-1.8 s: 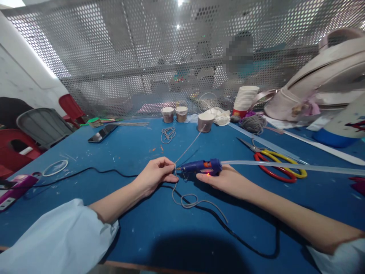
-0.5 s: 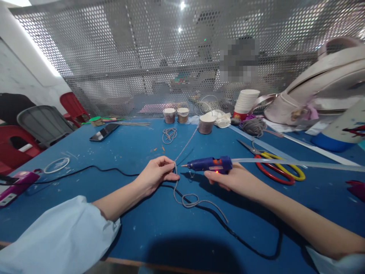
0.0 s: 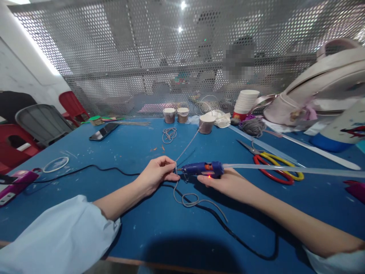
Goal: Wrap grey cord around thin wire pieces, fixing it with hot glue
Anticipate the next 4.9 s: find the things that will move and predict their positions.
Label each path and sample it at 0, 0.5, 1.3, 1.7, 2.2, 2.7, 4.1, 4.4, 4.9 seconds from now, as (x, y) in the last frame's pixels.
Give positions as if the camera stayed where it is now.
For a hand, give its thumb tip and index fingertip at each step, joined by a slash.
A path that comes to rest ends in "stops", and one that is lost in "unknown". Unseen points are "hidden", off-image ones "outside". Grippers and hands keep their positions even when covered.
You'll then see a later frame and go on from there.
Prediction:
blue hot glue gun: (204, 169) (204, 167) (202, 168) (202, 169) (204, 167) (202, 168) (207, 165) (214, 155) (212, 158)
right hand: (198, 176)/(196, 179) (198, 173)/(204, 183) (197, 175)/(200, 182) (197, 177)/(195, 178) (198, 174)/(194, 175) (198, 175)/(194, 176) (200, 174)/(213, 185) (207, 159)/(205, 161) (219, 169)/(217, 165)

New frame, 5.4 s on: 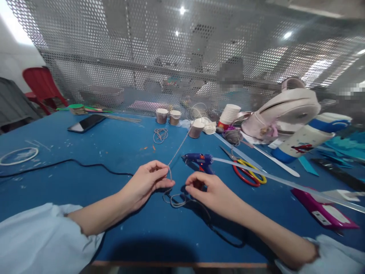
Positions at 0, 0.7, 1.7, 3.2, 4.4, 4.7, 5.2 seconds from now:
left hand: (170, 169)/(167, 170) (175, 173)/(171, 174) (168, 166)/(167, 168) (170, 172)/(175, 172) (171, 172)/(166, 173) stops
right hand: (187, 187)/(188, 191) (186, 164)/(185, 166) (169, 181)/(170, 182) (176, 174)/(177, 181) (179, 174)/(181, 182) stops

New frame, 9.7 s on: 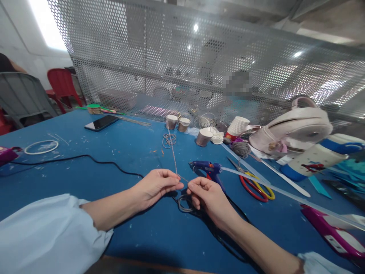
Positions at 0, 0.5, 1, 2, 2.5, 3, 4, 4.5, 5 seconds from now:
thin wire wrapped with grey cord: (176, 172) (176, 172) (177, 173) (178, 174) (176, 175) (176, 175) (172, 176) (176, 185) (184, 190)
left hand: (182, 181)/(178, 179) (183, 181)/(177, 181) (185, 181)/(176, 181) (185, 184)/(178, 182) (184, 185)/(176, 184) (185, 186)/(175, 184) (177, 194)/(167, 189) (171, 218)/(164, 207) (173, 229)/(166, 217)
right hand: (188, 181)/(189, 190) (188, 183)/(189, 190) (188, 183)/(189, 190) (186, 186)/(189, 191) (185, 185)/(188, 191) (183, 187)/(186, 192) (199, 178)/(196, 178) (195, 173)/(187, 167) (191, 173)/(189, 182)

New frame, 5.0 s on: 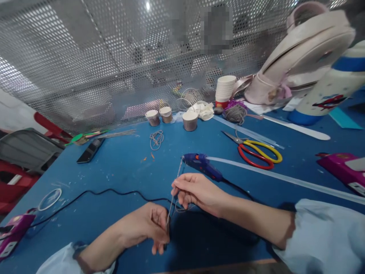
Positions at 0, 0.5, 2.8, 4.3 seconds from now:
blue hot glue gun: (198, 162) (198, 162) (192, 177) (214, 151)
thin wire wrapped with grey cord: (172, 199) (171, 204) (162, 176) (163, 180)
left hand: (169, 243)/(163, 231) (169, 238)/(162, 230) (164, 181)/(162, 182) (162, 179)/(160, 184)
right hand: (172, 181)/(175, 189) (173, 178)/(174, 188) (191, 184)/(190, 187) (204, 159)/(202, 156)

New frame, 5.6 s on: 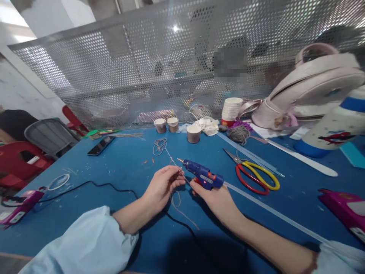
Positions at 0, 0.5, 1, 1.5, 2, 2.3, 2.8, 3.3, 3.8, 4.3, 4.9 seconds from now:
blue hot glue gun: (204, 174) (210, 167) (207, 169) (210, 166) (211, 162) (208, 165) (204, 169) (204, 169) (200, 186) (199, 190) (196, 191)
thin wire wrapped with grey cord: (179, 170) (190, 194) (181, 174) (176, 176) (172, 175) (171, 176) (170, 178) (173, 184) (170, 185) (166, 177) (167, 179)
left hand: (180, 167)/(180, 170) (189, 200)/(195, 196) (179, 180)/(181, 181) (176, 181)/(174, 182) (175, 180)/(169, 182) (172, 178)/(170, 183) (174, 182)/(170, 183) (173, 180)/(172, 185) (176, 189)/(174, 189) (178, 192)/(175, 192) (177, 194)/(174, 195)
right hand: (193, 180)/(193, 184) (196, 180)/(196, 175) (195, 179)/(196, 177) (196, 174)/(199, 172) (199, 169)/(201, 170) (196, 171)/(198, 172) (191, 176)/(194, 179) (193, 175)/(194, 177) (190, 194)/(193, 196) (190, 199)/(194, 203) (190, 198)/(194, 204)

